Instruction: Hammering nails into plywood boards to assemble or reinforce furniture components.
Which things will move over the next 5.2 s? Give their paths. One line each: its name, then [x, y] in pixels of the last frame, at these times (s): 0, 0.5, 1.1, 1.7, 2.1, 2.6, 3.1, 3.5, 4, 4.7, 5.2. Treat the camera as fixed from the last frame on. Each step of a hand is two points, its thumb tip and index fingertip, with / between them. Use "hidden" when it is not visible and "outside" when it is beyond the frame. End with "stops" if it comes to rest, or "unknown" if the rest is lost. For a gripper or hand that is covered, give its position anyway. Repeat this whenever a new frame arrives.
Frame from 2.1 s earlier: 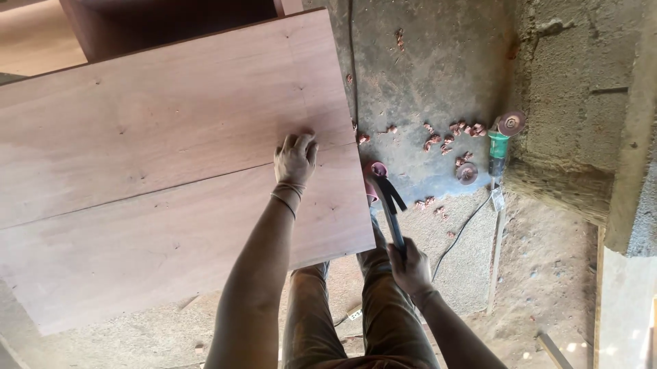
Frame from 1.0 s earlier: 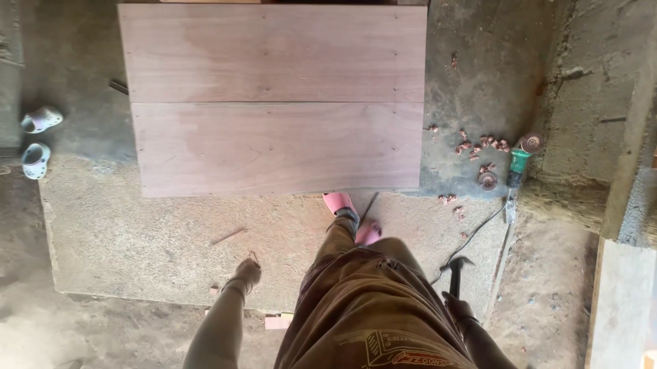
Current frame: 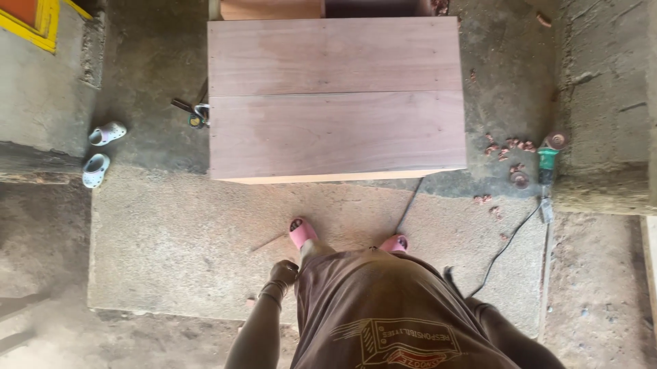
black claw hammer: [453, 284] [387, 228] [354, 186] [330, 146] [303, 153] [299, 155] [306, 166] [309, 172] [304, 163] [300, 156] [296, 154]
small metal nail: hidden hidden hidden hidden hidden hidden hidden hidden hidden [225, 96] [239, 101]
left hand: [300, 267]/[300, 263] [221, 248]/[223, 249] [239, 258]/[243, 262] [219, 210]/[219, 211] [182, 170]/[186, 168] [214, 159]/[215, 162] [227, 156]/[230, 156] [239, 132]/[239, 133] [244, 136]/[244, 134] [222, 103]/[225, 102] [237, 108]/[239, 107]
right hand: [458, 305]/[458, 310] [387, 244]/[392, 244] [350, 195]/[361, 201] [324, 157]/[340, 162] [295, 167]/[308, 168] [285, 170]/[297, 166] [294, 178]/[298, 171] [296, 182]/[303, 175] [294, 170]/[297, 166] [293, 162]/[300, 161] [289, 164]/[300, 161]

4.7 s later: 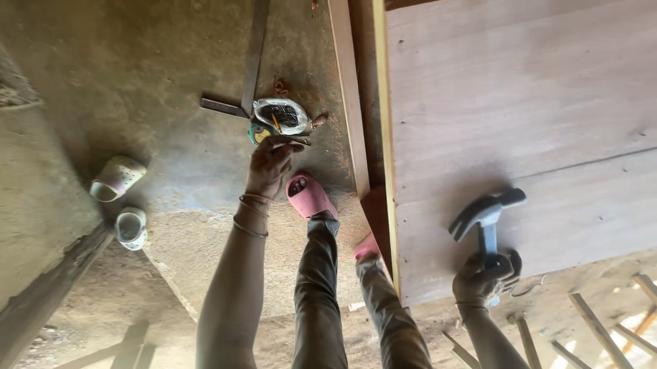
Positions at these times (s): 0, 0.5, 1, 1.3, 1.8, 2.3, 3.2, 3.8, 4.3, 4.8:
black claw hammer: [488, 236] [471, 225] [462, 226] [439, 219] [429, 216] [483, 255] [469, 246] [467, 189] [435, 169] [422, 157]
small metal nail: [299, 142] [372, 188] [386, 178] [384, 178] [379, 176] [379, 175] [382, 173] [389, 180] stops
left hand: [290, 149]/[289, 139] [358, 187]/[357, 181] [371, 171]/[369, 169] [367, 170]/[366, 169] [367, 169]/[365, 167] [366, 169]/[366, 168] [363, 167]/[364, 165] [359, 112]/[359, 112] [363, 115]/[363, 114] [365, 116]/[364, 115]
right hand: [481, 252]/[500, 256] [468, 249]/[490, 246] [458, 257]/[462, 253] [439, 249]/[449, 243] [432, 244]/[443, 237] [460, 276]/[478, 266] [452, 265]/[475, 251] [453, 227]/[464, 221] [432, 205]/[446, 198] [424, 196]/[437, 190]

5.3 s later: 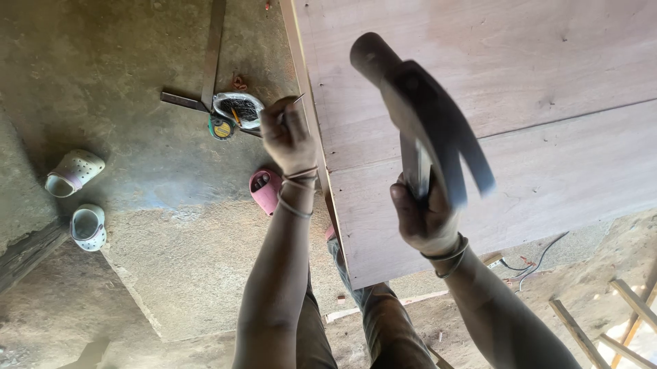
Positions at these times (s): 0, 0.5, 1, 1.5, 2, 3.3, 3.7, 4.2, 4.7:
black claw hammer: [417, 149] [444, 140] [471, 141] [471, 136] [436, 133] [408, 129] [406, 127] [384, 130] [430, 148]
small metal nail: hidden hidden hidden hidden hidden [327, 73] [325, 72] [314, 75] [316, 71]
left hand: [288, 105]/[289, 101] [238, 126]/[237, 129] [242, 121]/[246, 115] [260, 141]/[262, 140] [250, 137]/[244, 134] [320, 78]/[320, 72] [317, 76]/[320, 68] [310, 79]/[314, 69] [307, 82]/[314, 71]
right hand: [398, 188]/[408, 175] [416, 184]/[416, 185] [431, 190]/[430, 187] [428, 186]/[428, 182] [402, 175]/[405, 174] [384, 164]/[390, 168] [384, 161]/[389, 165] [404, 178]/[415, 172] [424, 205]/[433, 190]

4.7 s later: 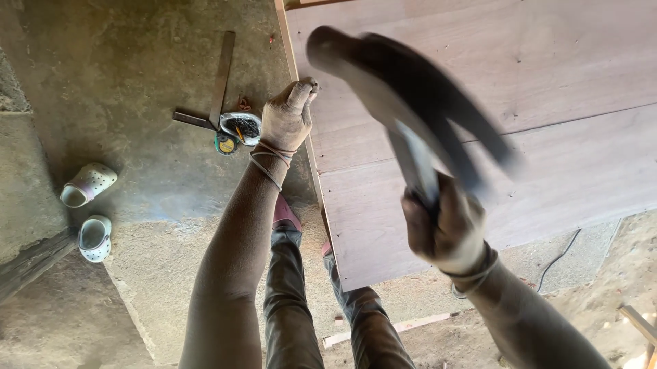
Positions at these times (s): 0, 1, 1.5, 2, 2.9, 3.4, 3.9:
black claw hammer: [411, 144] [383, 111] [427, 145] [429, 130] [349, 59] [357, 59] [350, 54]
left hand: [307, 95]/[314, 85] [306, 92]/[310, 87] [281, 36]/[286, 36] [295, 24]/[295, 22] [296, 36]/[300, 27] [294, 38]/[299, 30] [291, 39]/[295, 34]
right hand: [407, 195]/[415, 182] [390, 170]/[401, 169] [414, 198]/[424, 191] [412, 184]/[420, 174] [364, 123]/[377, 119] [368, 114]/[379, 115] [363, 110]/[374, 105]

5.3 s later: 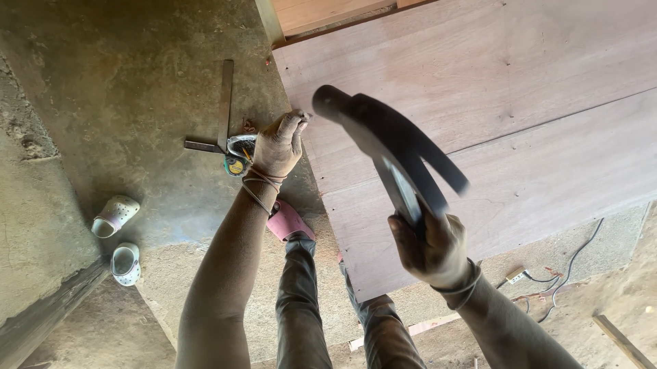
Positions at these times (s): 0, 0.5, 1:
black claw hammer: [395, 174] [361, 160] [377, 171]
right hand: [395, 219]/[404, 204] [374, 201]/[384, 196] [386, 210]/[392, 209]

